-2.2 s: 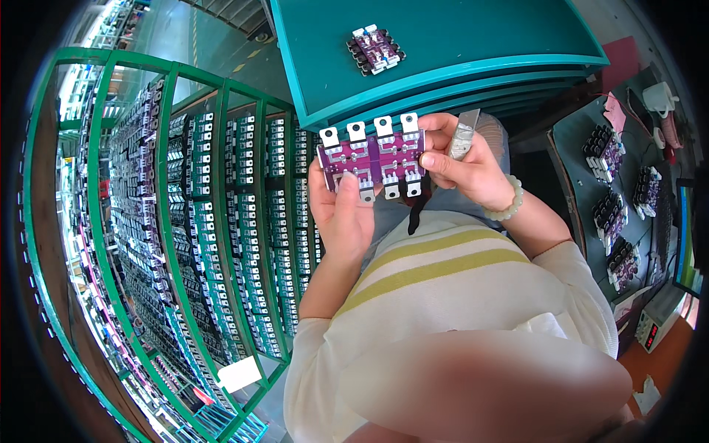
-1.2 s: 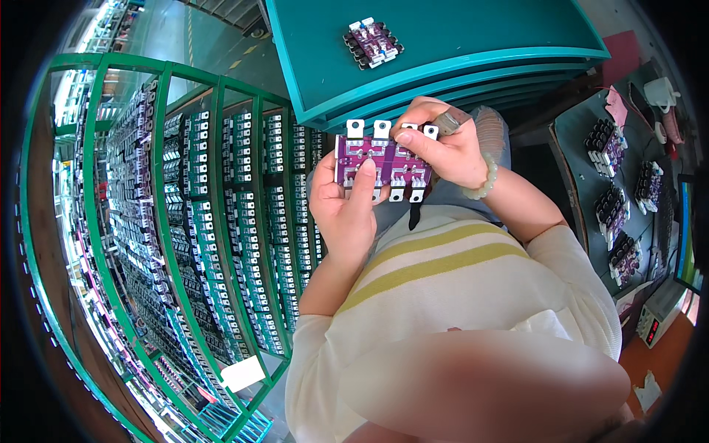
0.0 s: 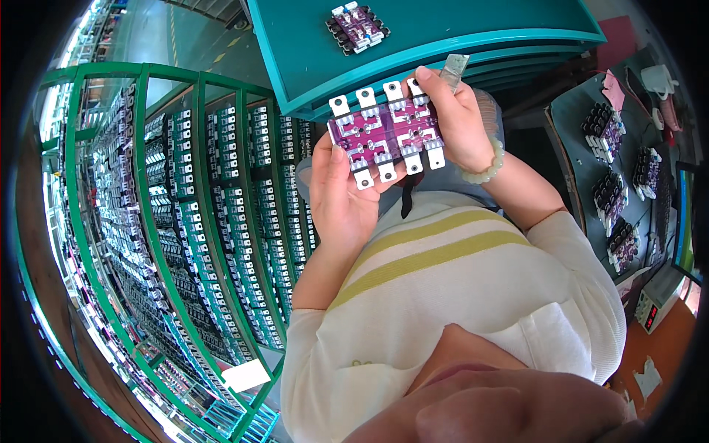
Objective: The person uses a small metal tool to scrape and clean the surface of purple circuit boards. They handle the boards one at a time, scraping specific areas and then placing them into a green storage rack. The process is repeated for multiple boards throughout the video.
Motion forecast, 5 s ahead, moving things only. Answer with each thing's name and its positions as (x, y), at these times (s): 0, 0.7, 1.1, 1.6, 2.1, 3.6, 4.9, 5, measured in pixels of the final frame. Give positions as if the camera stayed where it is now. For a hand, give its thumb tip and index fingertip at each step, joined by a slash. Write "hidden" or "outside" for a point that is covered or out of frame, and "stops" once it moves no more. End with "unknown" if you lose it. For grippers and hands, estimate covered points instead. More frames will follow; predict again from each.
purple circuit board: (387, 133) (389, 133) (389, 130) (403, 128) (408, 131) (388, 126) (350, 112) (350, 112)
tape-wrapped metal scraper blade: (451, 75) (451, 71) (450, 66) (475, 64) (477, 66) (462, 71) (447, 87) (450, 87)
left hand: (334, 150)/(350, 119) (340, 160)/(352, 126) (339, 162)/(351, 128) (389, 172)/(366, 124) (397, 178)/(372, 126) (370, 172)/(350, 130) (331, 166)/(318, 133) (330, 164)/(319, 131)
right hand: (424, 72)/(406, 92) (420, 66)/(404, 89) (421, 64)/(403, 86) (437, 60)/(419, 85) (441, 61)/(425, 88) (439, 60)/(404, 78) (420, 91)/(407, 108) (421, 90)/(410, 109)

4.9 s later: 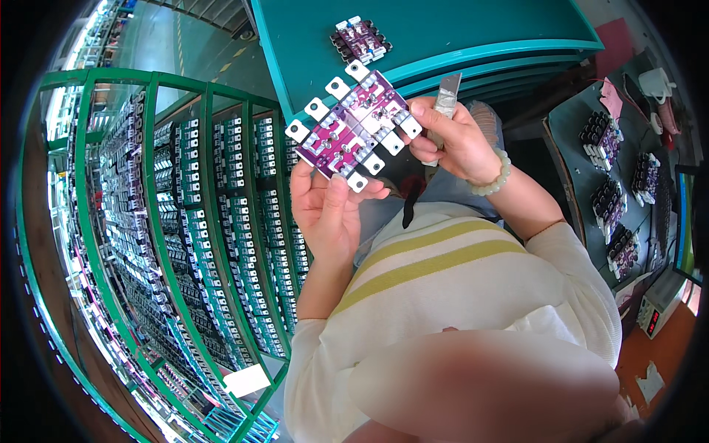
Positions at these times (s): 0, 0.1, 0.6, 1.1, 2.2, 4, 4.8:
purple circuit board: (353, 126) (353, 126) (356, 153) (332, 167) (324, 182) (342, 168) (86, 383)
tape-wrapped metal scraper blade: (445, 102) (448, 102) (432, 105) (405, 120) (406, 131) (430, 130) (412, 107)
left hand: (335, 178)/(323, 146) (334, 176)/(323, 144) (348, 169)/(356, 133) (340, 181)/(326, 136) (336, 199)/(313, 155) (262, 213)/(333, 132) (132, 432)/(79, 385)
right hand: (419, 107)/(407, 123) (420, 106)/(410, 123) (403, 117)/(391, 129) (410, 111)/(395, 117) (396, 140)/(420, 127) (409, 140)/(390, 141) (394, 118)/(379, 123)

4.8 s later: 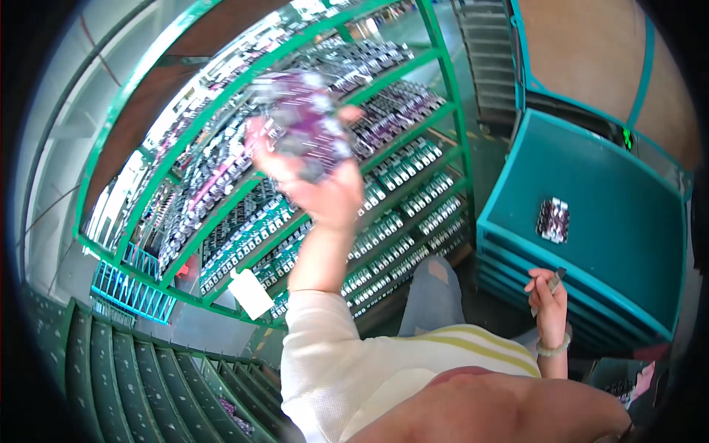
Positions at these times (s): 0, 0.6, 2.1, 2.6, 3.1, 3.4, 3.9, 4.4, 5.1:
purple circuit board: (554, 219) (554, 219) (554, 219) (559, 222) (556, 219) (523, 202) (509, 275) (509, 301) (517, 307)
tape-wrapped metal scraper blade: (555, 281) (562, 296) (565, 321) (588, 347) (589, 351) (593, 347) (565, 278) (560, 293) (569, 303)
left hand: (271, 180)/(268, 107) outside unknown
right hand: (543, 278)/(534, 273) (551, 294)/(545, 288) (557, 313)/(553, 306) (579, 337)/(571, 333) (579, 342)/(571, 339) (582, 338)/(573, 335) (552, 277)/(537, 271) (545, 280)/(534, 281) (551, 286)/(544, 290)

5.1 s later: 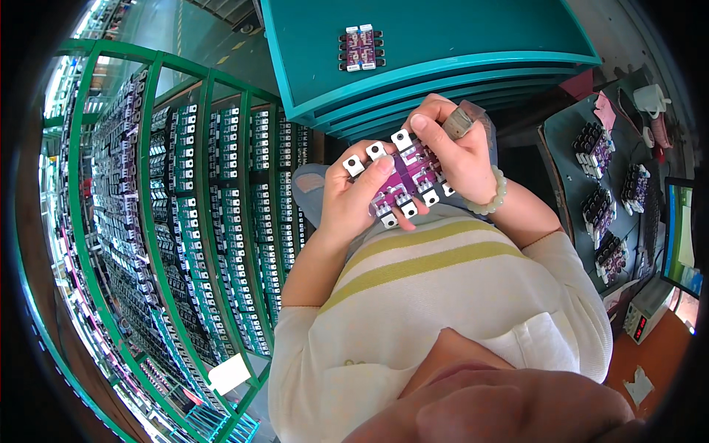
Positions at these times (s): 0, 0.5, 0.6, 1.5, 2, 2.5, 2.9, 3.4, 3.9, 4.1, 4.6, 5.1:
purple circuit board: (400, 177) (407, 175) (408, 170) (421, 169) (424, 166) (426, 167) (428, 166) (424, 166) (421, 168) (421, 168) (405, 161) (398, 158)
tape-wrapped metal scraper blade: (460, 121) (467, 113) (466, 107) (480, 115) (467, 120) (465, 119) (465, 119) (461, 119) (460, 121) (461, 120) (483, 105) (486, 104)
left hand: (384, 156)/(401, 152) (389, 154)/(407, 149) (388, 153)/(406, 148) (408, 157)/(408, 145) (409, 154)/(406, 137) (409, 155)/(409, 138) (408, 156)/(406, 138) (401, 155)/(404, 138) (401, 155)/(401, 140) (402, 157)/(401, 142) (379, 148)/(378, 135) (361, 144)/(369, 129)
right hand: (416, 123)/(412, 133) (427, 114)/(418, 129) (432, 110)/(415, 123) (422, 139)/(431, 140) (428, 133)/(421, 128) (430, 131)/(424, 130) (429, 130)/(422, 130) (425, 130)/(417, 129) (422, 131)/(413, 129) (422, 131)/(413, 128) (456, 119)/(442, 103) (472, 97)/(443, 102)

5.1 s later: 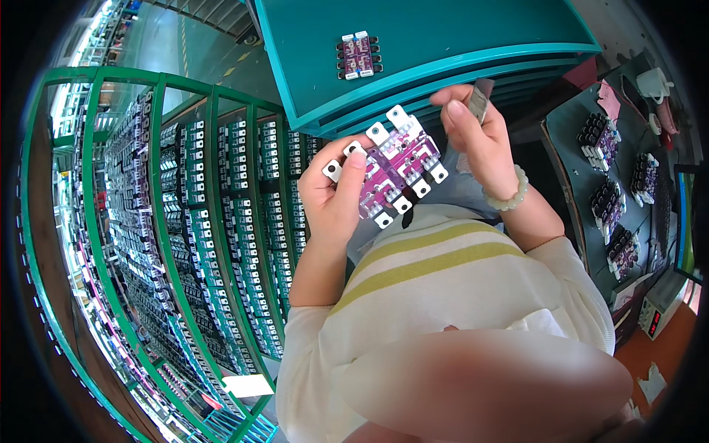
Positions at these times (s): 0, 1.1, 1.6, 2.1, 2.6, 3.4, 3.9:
purple circuit board: (385, 167) (380, 173) (380, 174) (378, 178) (378, 180) (377, 182) (385, 176)
tape-wrapped metal scraper blade: (477, 104) (413, 138) (413, 139) (410, 142) (409, 143) (408, 145) (452, 104)
left hand: (355, 154)/(363, 139) (360, 164)/(363, 146) (358, 167)/(362, 147) (354, 169)/(360, 151) (353, 171)/(358, 153) (351, 174)/(357, 156) (346, 166)/(356, 150)
right hand: (462, 98)/(435, 105) (417, 156)/(415, 119) (418, 157)/(416, 122) (416, 158)/(414, 127) unknown

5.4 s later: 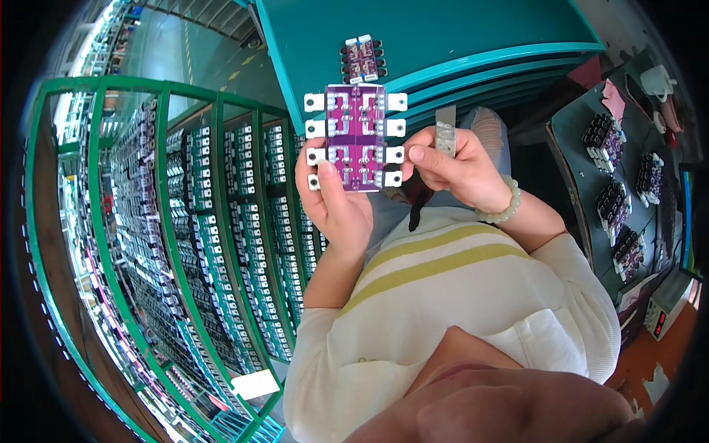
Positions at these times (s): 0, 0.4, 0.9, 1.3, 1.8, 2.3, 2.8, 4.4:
purple circuit board: (356, 138) (356, 141) (357, 145) (355, 145) (355, 143) (364, 148) (387, 156) (311, 129)
left hand: (321, 166)/(317, 137) (325, 178)/(315, 148) (325, 181)/(314, 151) (327, 179)/(316, 148) (328, 179)/(317, 147) (370, 166)/(326, 144) (394, 175)/(358, 153) (315, 139)/(281, 133)
right hand: (418, 152)/(406, 159) (415, 160)/(407, 163) (416, 162)/(410, 167) (415, 158)/(407, 161) (414, 150)/(409, 156) (414, 162)/(406, 144) (413, 153)/(409, 132) (414, 148)/(404, 124)

